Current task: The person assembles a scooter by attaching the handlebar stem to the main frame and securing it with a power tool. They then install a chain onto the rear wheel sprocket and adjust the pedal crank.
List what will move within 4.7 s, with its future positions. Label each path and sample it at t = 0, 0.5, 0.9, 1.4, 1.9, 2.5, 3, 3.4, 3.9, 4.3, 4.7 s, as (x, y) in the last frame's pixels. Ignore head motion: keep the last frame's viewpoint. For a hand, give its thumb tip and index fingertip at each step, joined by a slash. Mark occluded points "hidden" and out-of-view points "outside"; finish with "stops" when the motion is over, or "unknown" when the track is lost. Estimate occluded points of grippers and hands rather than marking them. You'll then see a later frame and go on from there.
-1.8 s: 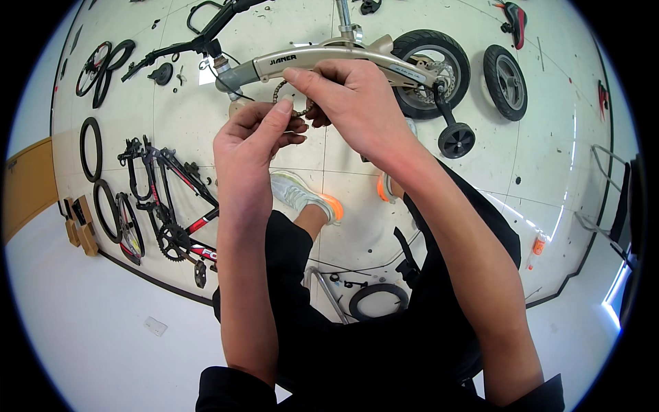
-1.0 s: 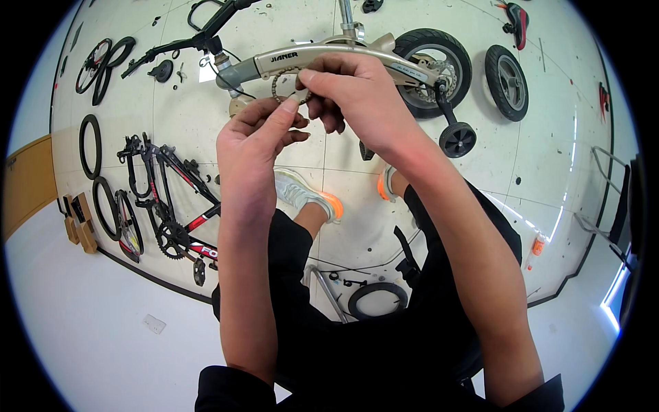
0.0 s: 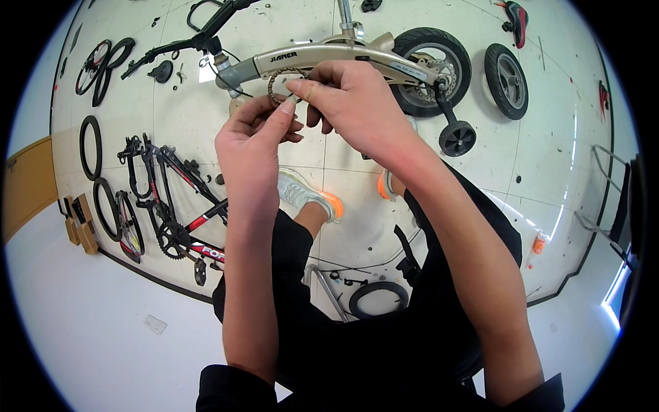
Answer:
left hand: (285, 102)/(287, 102) (279, 103)/(282, 106) (285, 101)/(288, 113) (282, 98)/(285, 101) (277, 95)/(272, 89) (271, 96)/(279, 90) (275, 99)/(282, 93) (273, 101)/(282, 92) (270, 100)/(273, 96) (277, 101)/(274, 94) (277, 103)/(273, 99)
right hand: (297, 88)/(305, 102) (297, 103)/(310, 112) (300, 95)/(318, 109) (297, 94)/(304, 111) (303, 93)/(315, 102) (305, 89)/(314, 100) (305, 89)/(315, 104) (308, 90)/(316, 103) (302, 87)/(306, 94) (301, 84)/(311, 88) (299, 97)/(311, 93)

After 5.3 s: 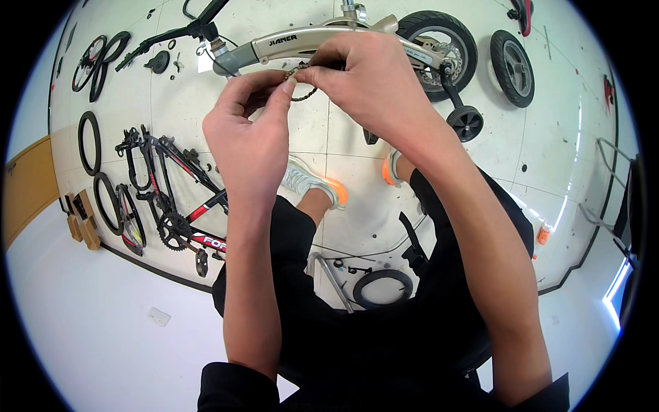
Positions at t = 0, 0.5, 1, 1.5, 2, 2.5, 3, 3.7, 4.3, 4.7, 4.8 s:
metal ball bearing retainer ring: (301, 82) (309, 61) (279, 62) (281, 73) (297, 81) (291, 85) (264, 90) (279, 79) (282, 82) (283, 93) (285, 96)
left hand: (286, 85)/(282, 78) (293, 78)/(293, 70) (261, 75)/(274, 72) (251, 76)/(275, 74) (276, 74)/(297, 74) (251, 73)/(292, 78) (210, 93)/(262, 54) (243, 77)/(284, 61) (255, 77)/(285, 69) (259, 83)/(288, 77) (262, 86)/(290, 79)
right hand: (313, 76)/(321, 72) (307, 61)/(325, 68) (301, 59)/(299, 71) (300, 71)/(299, 75) (304, 91)/(303, 75) (300, 103)/(283, 59) (274, 117)/(272, 66) (294, 101)/(294, 76) (299, 97)/(301, 82) (299, 101)/(297, 83) (299, 104)/(298, 86)

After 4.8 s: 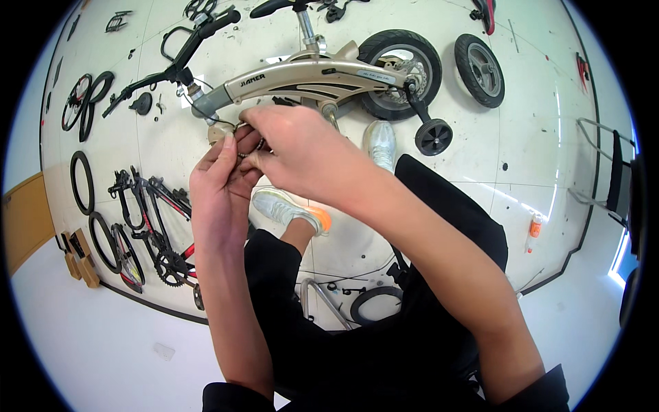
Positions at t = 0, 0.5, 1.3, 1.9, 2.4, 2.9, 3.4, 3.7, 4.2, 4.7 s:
metal ball bearing retainer ring: (250, 141) (335, 101) (339, 80) (319, 61) (319, 41) (318, 41) (327, 91) (346, 102) (346, 102) (342, 138)
left hand: (228, 137)/(252, 126) (329, 106)/(332, 98) (329, 76)/(336, 72) (312, 59)/(310, 56) (319, 44)/(309, 48) (318, 49)/(318, 55) (320, 78)/(333, 84) (335, 110)/(341, 113) (303, 123)/(305, 123) (338, 144)/(331, 141)
right hand: (261, 149)/(258, 133) (365, 107)/(364, 102) (353, 76)/(350, 76) (334, 58)/(332, 58) (330, 39)/(328, 41) (328, 40)/(324, 43) (338, 87)/(337, 86) (400, 92)/(402, 87) (415, 87)/(424, 97) (414, 90)/(421, 97)

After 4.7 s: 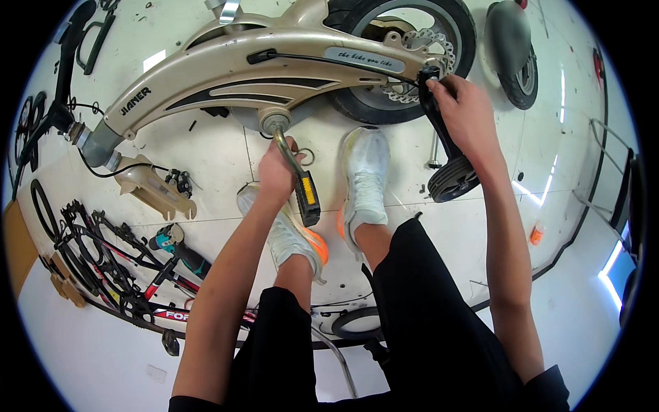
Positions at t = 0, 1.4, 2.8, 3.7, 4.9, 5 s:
metal ball bearing retainer ring: (305, 157) (319, 218) (318, 208) (320, 204) (331, 213) (329, 212)
black pedal with yellow reflector: (308, 198) (308, 198) (308, 198) (315, 194) (311, 183) (311, 183)
left hand: (303, 156)/(292, 151) (307, 220)/(305, 215) (308, 211)/(306, 202) (310, 204)/(308, 196) (317, 216)/(325, 190) (315, 218)/(323, 187)
right hand: (433, 83)/(442, 93) (331, 214)/(328, 215) (331, 206)/(331, 207) (334, 206)/(333, 208) (341, 209)/(355, 206) (340, 210)/(353, 204)

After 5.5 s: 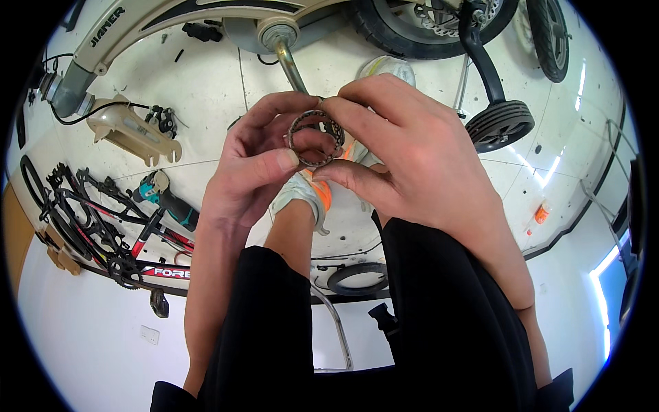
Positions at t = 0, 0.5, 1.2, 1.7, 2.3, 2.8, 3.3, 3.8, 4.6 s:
metal ball bearing retainer ring: (314, 138) (323, 159) (319, 161) (318, 168) (325, 155) (312, 164) (330, 130) (320, 131) (326, 117)
left hand: (290, 159)/(313, 98) (292, 181)/(327, 116) (287, 192)/(336, 132) (277, 184)/(326, 129) (279, 172)/(330, 125) (260, 171)/(320, 126) (298, 124)/(329, 132) (281, 130)/(314, 140) (317, 137)/(312, 106)
right hand: (342, 172)/(337, 110) (338, 190)/(325, 117) (335, 190)/(317, 129) (334, 194)/(314, 138) (338, 180)/(318, 122) (328, 187)/(307, 129) (346, 157)/(341, 109) (341, 150)/(337, 117) (342, 141)/(327, 99)

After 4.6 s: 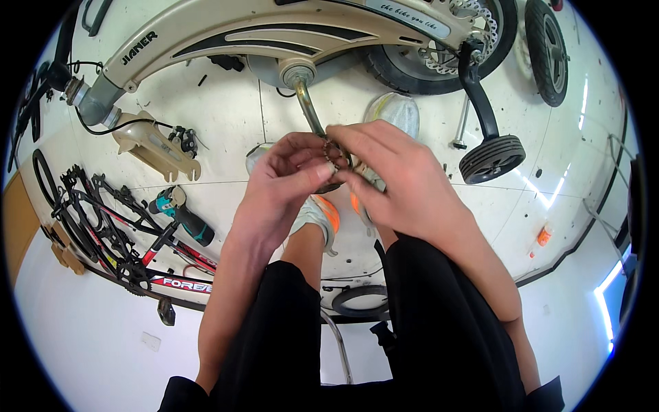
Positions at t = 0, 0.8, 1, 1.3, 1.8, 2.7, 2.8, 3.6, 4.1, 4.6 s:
metal ball bearing retainer ring: (338, 156) (372, 124) (371, 128) (367, 123) (356, 122) (497, 176) (497, 184) (449, 212) (364, 112) hidden
black pedal with yellow reflector: (329, 177) (329, 162) (326, 160) (325, 161) (327, 161) (321, 157) (316, 157) (347, 186) hidden hidden
left hand: (330, 172)/(326, 144) (343, 195)/(305, 141) (340, 192)/(309, 144) (339, 192)/(308, 143) (341, 192)/(312, 143) (339, 191)/(313, 144) (336, 192)/(309, 145) (359, 217)/(357, 150) (371, 149)/(378, 156) (387, 108)/(383, 93)
right hand: (351, 177)/(340, 142) (375, 134)/(376, 133) (379, 138)/(373, 132) (376, 137)/(369, 130) (364, 139)/(369, 135) (503, 183)/(498, 180) (504, 182)/(497, 179) (463, 215)/(464, 205) (494, 174)/(501, 170) (494, 171)/(501, 167)

